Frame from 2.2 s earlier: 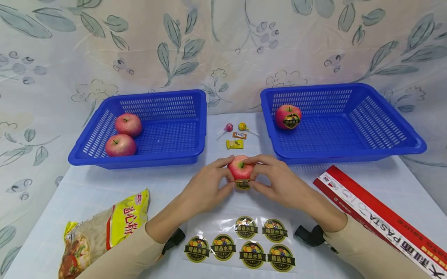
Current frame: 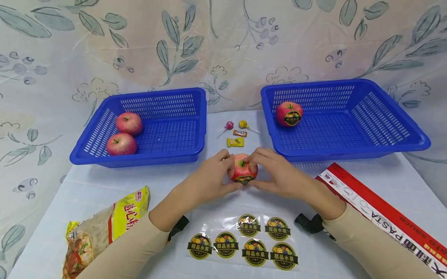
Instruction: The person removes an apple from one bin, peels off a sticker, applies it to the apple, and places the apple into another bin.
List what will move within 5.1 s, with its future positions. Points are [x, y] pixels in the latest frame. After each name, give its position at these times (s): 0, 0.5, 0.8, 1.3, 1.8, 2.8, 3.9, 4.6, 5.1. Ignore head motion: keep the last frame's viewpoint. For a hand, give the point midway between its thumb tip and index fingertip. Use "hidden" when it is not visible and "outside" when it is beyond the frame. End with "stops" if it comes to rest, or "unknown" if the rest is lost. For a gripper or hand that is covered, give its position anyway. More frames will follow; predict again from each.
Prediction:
red apple: [242, 168] [242, 169] [242, 170] [248, 177] [278, 188] [319, 131] [319, 101] [316, 113] [317, 114]
round black and gold sticker: [244, 180] [244, 181] [244, 181] [252, 188] [284, 201] [327, 140] [323, 108] [321, 119] [322, 119]
left hand: [238, 182] [236, 180] [232, 182] [232, 166] [259, 156] [283, 137] [283, 138] [284, 137] [274, 138]
right hand: [252, 179] [252, 174] [247, 173] [248, 179] [278, 189] [320, 130] [320, 100] [317, 113] [324, 104]

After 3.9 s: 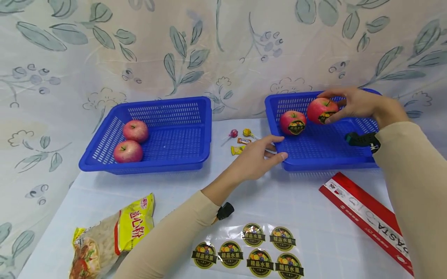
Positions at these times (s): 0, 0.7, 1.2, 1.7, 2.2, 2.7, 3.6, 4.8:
red apple: [323, 111] [320, 122] stops
round black and gold sticker: [327, 118] [325, 129] stops
left hand: [287, 147] [288, 146] [278, 147] [240, 157] [205, 148] [169, 140] [138, 130] unknown
right hand: [323, 109] [320, 121] [328, 113] [299, 111] [262, 132] [226, 150] [202, 142] [204, 141]

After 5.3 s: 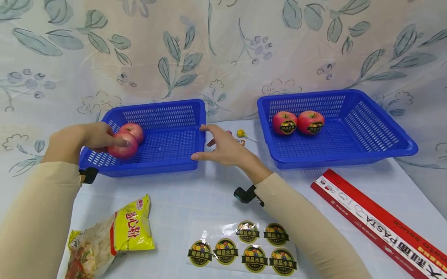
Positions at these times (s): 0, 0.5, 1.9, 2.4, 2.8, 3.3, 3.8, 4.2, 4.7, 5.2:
red apple: [123, 145] [131, 139] [223, 173] [237, 178] [237, 175] stops
round black and gold sticker: [247, 232] [247, 232] [247, 232] [247, 232] [247, 232] [247, 232] [247, 232] [247, 232] [246, 230] [246, 211]
clear plastic sticker sheet: [241, 242] [241, 242] [241, 242] [241, 242] [241, 242] [241, 242] [241, 242] [241, 242] [240, 240] [240, 223]
left hand: [121, 143] [135, 137] [223, 172] [235, 180] [236, 175] [235, 173] [221, 192] [232, 221] [236, 232] [238, 216]
right hand: [197, 141] [197, 141] [233, 172] [243, 178] [243, 174] [245, 172] [256, 180] [260, 193] [261, 200] [255, 205]

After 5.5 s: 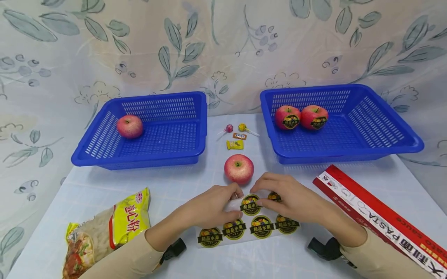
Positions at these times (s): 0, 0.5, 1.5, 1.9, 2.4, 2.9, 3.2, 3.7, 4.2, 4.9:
round black and gold sticker: [251, 205] [254, 210] [254, 203] [245, 201] [241, 186] [241, 181] stops
left hand: [243, 208] [246, 201] [238, 211] [239, 201] [234, 189] [233, 184] [234, 183] [233, 183] [233, 182] [232, 177]
right hand: [256, 200] [256, 205] [259, 198] [252, 195] [253, 188] [252, 181] [252, 182] [252, 180] [250, 176] [248, 174]

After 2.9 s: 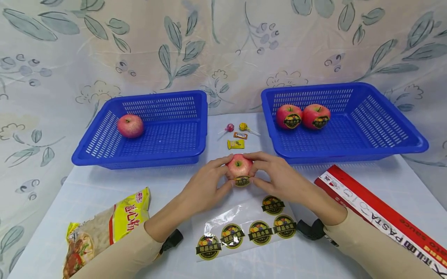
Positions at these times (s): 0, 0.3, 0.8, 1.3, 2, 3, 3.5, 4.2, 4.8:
red apple: [240, 169] [239, 169] [239, 169] [240, 169] [240, 170] [240, 171] [242, 174] [267, 186] [302, 153]
round black and gold sticker: [242, 181] [241, 182] [241, 180] [242, 179] [240, 181] [241, 181] [241, 183] [269, 199] [308, 163]
left hand: [234, 184] [234, 183] [233, 183] [233, 182] [233, 177] [232, 182] [233, 179] [248, 159] [273, 145]
right hand: [252, 181] [252, 182] [252, 180] [251, 176] [248, 174] [247, 176] [245, 173] [272, 187] [308, 148]

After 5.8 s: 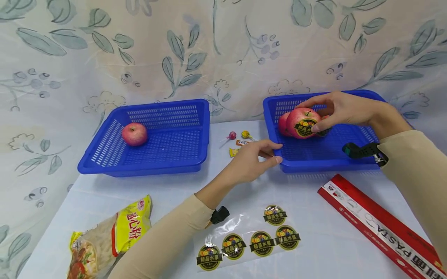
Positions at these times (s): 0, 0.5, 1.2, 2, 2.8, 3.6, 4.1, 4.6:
red apple: [304, 123] [296, 146] [296, 150] stops
round black and gold sticker: [307, 128] [299, 151] [301, 157] stops
left hand: [284, 154] [284, 154] [274, 158] [202, 152] [147, 119] [134, 129] unknown
right hand: [306, 119] [298, 142] [298, 144] [250, 150] [202, 155] [203, 149] stops

